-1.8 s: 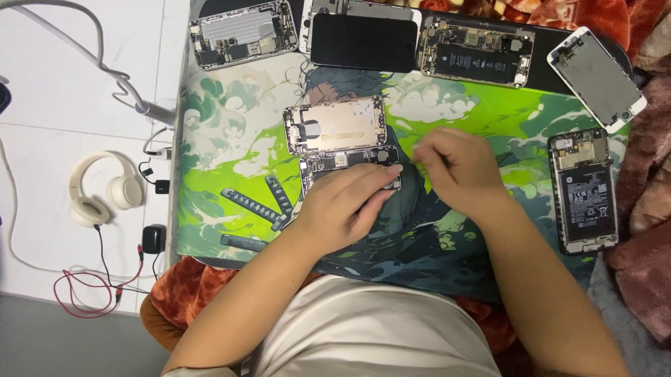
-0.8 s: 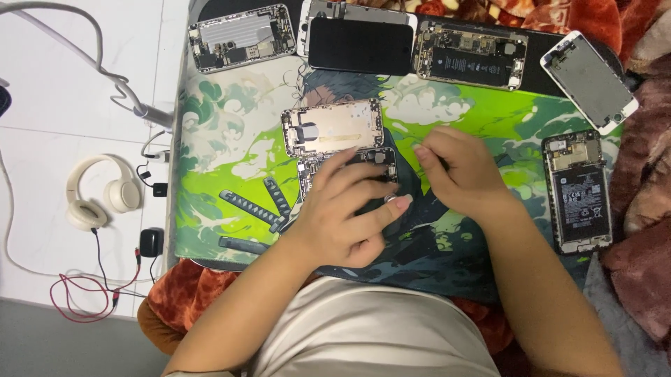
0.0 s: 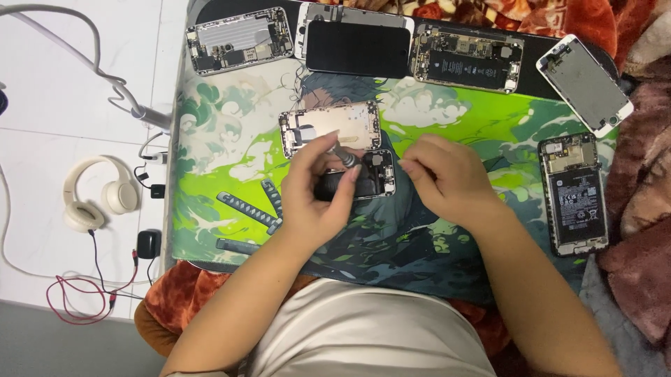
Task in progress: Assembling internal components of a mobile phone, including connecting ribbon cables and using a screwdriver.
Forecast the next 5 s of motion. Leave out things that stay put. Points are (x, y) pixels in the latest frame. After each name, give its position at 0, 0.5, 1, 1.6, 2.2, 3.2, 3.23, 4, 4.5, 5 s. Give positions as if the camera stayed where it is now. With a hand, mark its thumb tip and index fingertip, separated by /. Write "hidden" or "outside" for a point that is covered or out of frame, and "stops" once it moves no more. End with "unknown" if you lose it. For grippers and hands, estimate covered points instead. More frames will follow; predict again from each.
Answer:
gray precision screwdriver: (347, 158) (367, 169) (354, 161) (353, 159) (341, 161) (378, 184) (378, 184) (392, 196) (355, 167) (381, 186)
left hand: (356, 171)/(333, 134) (372, 177)/(354, 152) (360, 171)/(329, 147) (360, 163)/(341, 127) (354, 171)/(317, 142) (381, 194)/(385, 172) (381, 194)/(386, 172) (377, 218)/(409, 201) (360, 178)/(343, 139) (387, 193)/(395, 171)
right hand: (406, 156)/(407, 167) (393, 170)/(390, 171) (391, 176)/(389, 172) (398, 169)/(397, 161) (429, 135)/(419, 152) (403, 164)/(400, 165) (403, 165)/(401, 166) (393, 170)/(400, 171) (403, 166)/(398, 166) (400, 166)/(399, 169)

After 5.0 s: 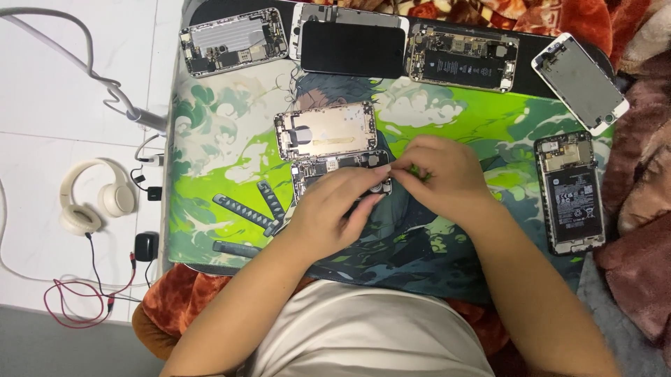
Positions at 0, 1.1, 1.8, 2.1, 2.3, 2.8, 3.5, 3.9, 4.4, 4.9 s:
gray precision screwdriver: (376, 186) (386, 205) (389, 210) (389, 208) (388, 204) (368, 181) (370, 179) (371, 179) (359, 173) (349, 172)
left hand: (383, 194)/(390, 171) (367, 223)/(412, 216) (372, 228)/(413, 221) (371, 225)/(417, 220) (370, 221)/(413, 212) (375, 192)/(374, 160) (377, 210)/(394, 193) (373, 189)/(373, 154) (360, 182)/(348, 150) (359, 180)/(335, 153)
right hand: (396, 166)/(395, 169) (393, 168)/(392, 170) (393, 167)/(392, 169) (391, 168)/(393, 172) (394, 169)/(392, 171) (394, 168)/(392, 169) (393, 169)/(391, 169) (392, 168)/(392, 170) (394, 170)/(392, 169) (386, 181)/(385, 179)

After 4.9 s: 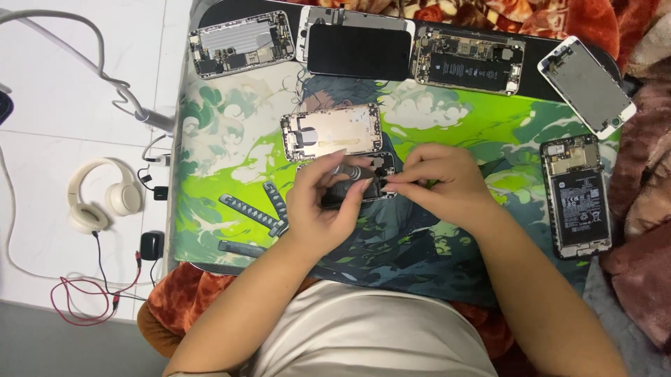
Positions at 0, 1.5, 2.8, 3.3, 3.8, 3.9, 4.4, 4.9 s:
gray precision screwdriver: (356, 173) hidden (379, 169) (380, 169) (394, 184) (397, 187) (397, 182) (362, 164)
left hand: (366, 181)/(343, 154) (371, 205)/(399, 182) (382, 178)/(376, 149) (383, 176)/(381, 148) (395, 205)/(424, 184) (381, 210)/(414, 194) (392, 200)/(421, 180) (365, 175)/(351, 142)
right hand: (392, 182)/(391, 180) (403, 183)/(403, 188) (402, 158)/(405, 159) (403, 161)/(405, 163) (405, 163)/(403, 161) (399, 161)/(403, 163) (402, 163)/(406, 165) (401, 167)/(398, 166)

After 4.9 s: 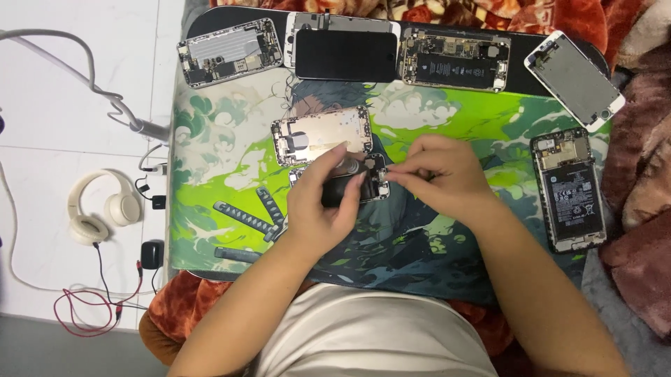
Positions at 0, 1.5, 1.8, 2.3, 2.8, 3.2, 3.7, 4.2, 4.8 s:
gray precision screwdriver: (353, 167) hidden hidden (378, 169) (371, 165) (365, 162) (357, 158) (362, 164) (376, 181)
left hand: (357, 178)/(341, 146) (384, 186)/(399, 157) (368, 187)/(390, 158) (383, 174)/(391, 150) (374, 192)/(406, 170) (376, 191)/(402, 167) (364, 169)/(350, 138) (369, 173)/(357, 145) (383, 190)/(384, 162)
right hand: (393, 168)/(390, 167) (398, 161)/(397, 159) (396, 159)/(396, 162) (394, 160)/(395, 162) (400, 164)/(397, 163) (401, 165)/(394, 162) (397, 165)/(393, 166) (400, 155)/(393, 156) (398, 159)/(395, 158)

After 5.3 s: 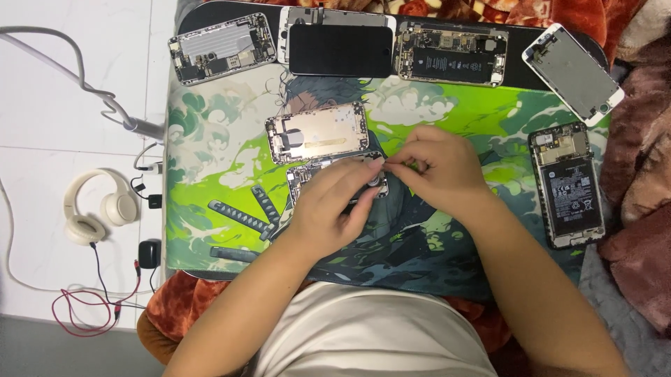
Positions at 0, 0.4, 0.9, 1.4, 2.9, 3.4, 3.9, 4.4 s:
gray precision screwdriver: (373, 179) (377, 183) (382, 187) (347, 162) (376, 186) (379, 191) (382, 197) (348, 167)
left hand: (381, 187)/(383, 164) (371, 206)/(406, 185) (369, 209)/(402, 192) (353, 176)/(336, 140) (383, 194)/(385, 171) (384, 221)/(412, 205) (357, 220)/(398, 203) (356, 181)/(337, 147)

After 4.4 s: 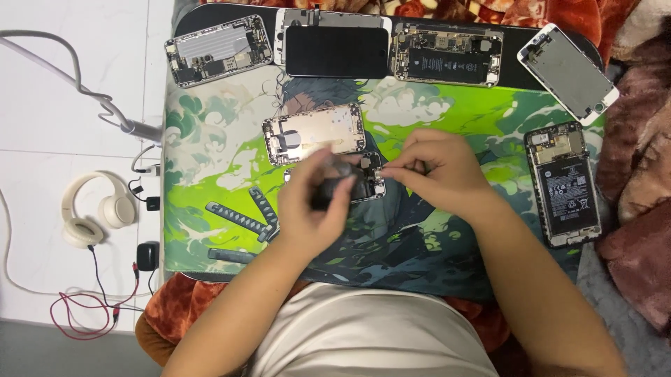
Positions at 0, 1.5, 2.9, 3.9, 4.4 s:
gray precision screwdriver: (344, 168) (372, 171) (347, 162) (373, 173) (346, 157)
left hand: (352, 181)/(333, 148) (374, 181)/(378, 152) (355, 172)/(338, 141) (376, 182)/(380, 157) (352, 168)/(330, 135)

